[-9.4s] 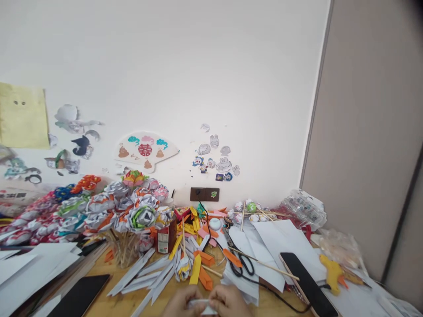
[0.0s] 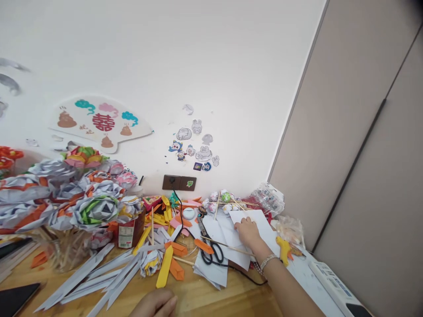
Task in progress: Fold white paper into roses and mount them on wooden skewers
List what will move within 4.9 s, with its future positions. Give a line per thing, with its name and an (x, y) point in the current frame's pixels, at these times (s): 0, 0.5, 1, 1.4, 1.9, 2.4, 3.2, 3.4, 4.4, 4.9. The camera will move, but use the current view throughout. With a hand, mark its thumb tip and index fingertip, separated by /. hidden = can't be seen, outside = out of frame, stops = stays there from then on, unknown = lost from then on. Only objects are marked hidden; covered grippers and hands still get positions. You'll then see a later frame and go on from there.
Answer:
large white paper sheet: (260, 231) (258, 224) (257, 228) (253, 231) (253, 231) (253, 231) (244, 227) (247, 223) (182, 310) (191, 305)
right hand: (237, 228)/(238, 224) (246, 227)/(248, 222) (235, 235)/(235, 231) (206, 289)/(208, 270) (213, 268)/(211, 273) (212, 255)/(212, 246) (240, 216)/(242, 214) (242, 206)/(244, 205) unknown

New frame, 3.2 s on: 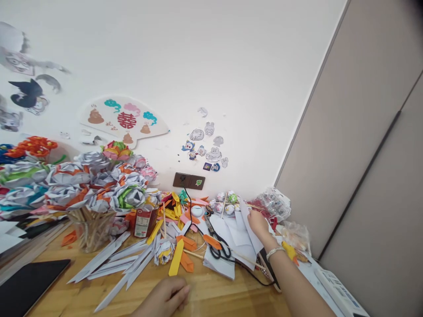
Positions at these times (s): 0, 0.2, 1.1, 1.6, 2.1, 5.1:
large white paper sheet: (251, 227) (255, 223) (198, 293) (205, 290) hidden hidden
left hand: (192, 284)/(181, 307) (193, 283)/(183, 306) (184, 270)/(189, 273) (187, 269)/(191, 271) unknown
right hand: (247, 217)/(249, 215) (250, 207)/(252, 206) unknown

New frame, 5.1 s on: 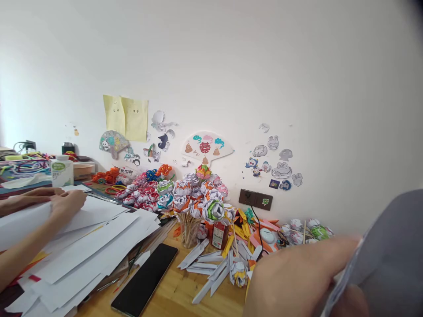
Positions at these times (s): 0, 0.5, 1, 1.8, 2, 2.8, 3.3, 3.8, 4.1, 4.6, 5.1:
large white paper sheet: hidden hidden (293, 239) (285, 241) (289, 237) (303, 246) (294, 254) (295, 257) (296, 257) (297, 255) (291, 251)

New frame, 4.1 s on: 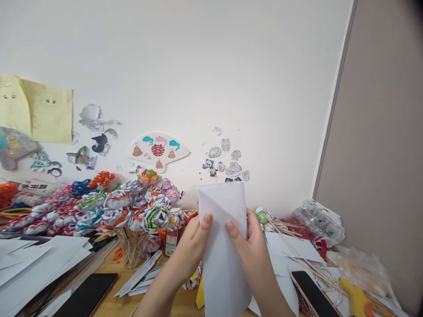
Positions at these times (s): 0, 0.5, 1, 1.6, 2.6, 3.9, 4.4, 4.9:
large white paper sheet: (225, 247) (226, 244) (222, 243) (222, 239) (218, 236) (221, 250) (227, 250) (227, 256)
left hand: (214, 207)/(226, 216) (221, 212)/(230, 216) (206, 204)/(215, 206) (203, 204)/(211, 215) (192, 203)/(202, 214) (208, 209)/(207, 229) (215, 211)/(215, 226) (222, 216)/(227, 228)
right hand: (227, 220)/(233, 208) (228, 223)/(234, 210) (224, 228)/(232, 211) (224, 228)/(232, 212) (220, 228)/(231, 214) (235, 219)/(229, 216) (252, 212)/(250, 229) (240, 222)/(244, 227)

